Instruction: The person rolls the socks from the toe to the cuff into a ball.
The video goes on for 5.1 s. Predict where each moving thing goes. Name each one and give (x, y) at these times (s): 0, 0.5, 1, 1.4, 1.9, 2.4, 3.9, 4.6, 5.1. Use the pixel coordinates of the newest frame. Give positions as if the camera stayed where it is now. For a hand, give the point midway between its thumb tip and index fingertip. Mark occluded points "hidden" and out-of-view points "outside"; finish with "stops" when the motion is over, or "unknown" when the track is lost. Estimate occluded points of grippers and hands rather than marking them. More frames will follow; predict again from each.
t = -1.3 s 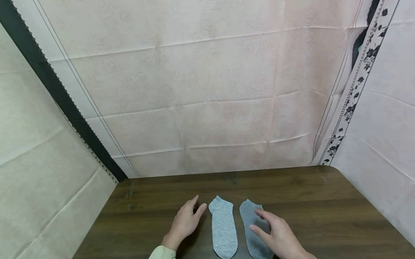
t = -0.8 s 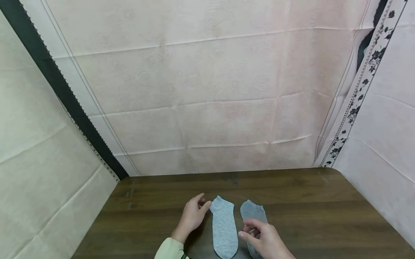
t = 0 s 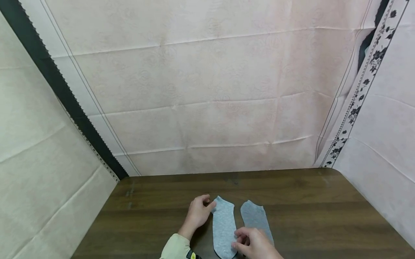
light gray ankle sock: (224, 227) (224, 228) (224, 227) (224, 227) (224, 226) (227, 226) (259, 224) (263, 223) (260, 225)
left hand: (211, 199) (214, 204) (215, 205) (215, 205) (216, 203) (218, 198) (250, 190) (254, 191) (247, 193)
right hand: (231, 242) (232, 249) (231, 250) (231, 250) (231, 250) (235, 248) (270, 247) stops

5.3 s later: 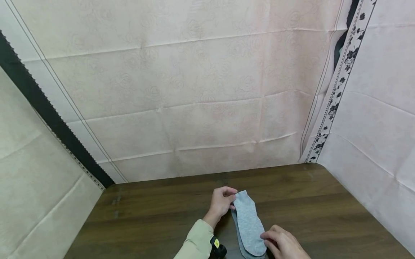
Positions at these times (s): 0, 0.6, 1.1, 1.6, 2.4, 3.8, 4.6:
darker gray ankle sock: (239, 234) (239, 234) (239, 234) (239, 234) hidden hidden (263, 256)
left hand: (235, 195) (232, 199) (231, 198) (235, 215) (248, 254) (248, 255) (247, 250)
right hand: (261, 242) (261, 243) (260, 244) (254, 247) (253, 254) (251, 254) (253, 251)

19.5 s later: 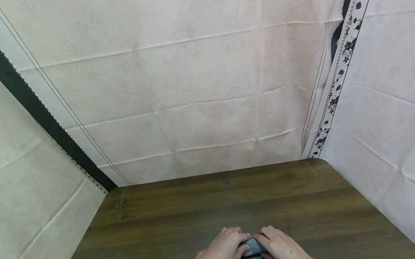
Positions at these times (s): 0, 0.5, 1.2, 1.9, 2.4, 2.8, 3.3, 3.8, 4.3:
darker gray ankle sock: (253, 248) (252, 245) (252, 245) (252, 246) (253, 246) (252, 245) (250, 235) (250, 232) (253, 232)
left hand: (251, 246) (252, 248) (250, 246) (252, 247) (251, 247) (250, 246) (249, 236) (250, 232) (250, 232)
right hand: (255, 246) (255, 246) (253, 245) (255, 246) (253, 247) (253, 245) (250, 235) (251, 233) (251, 230)

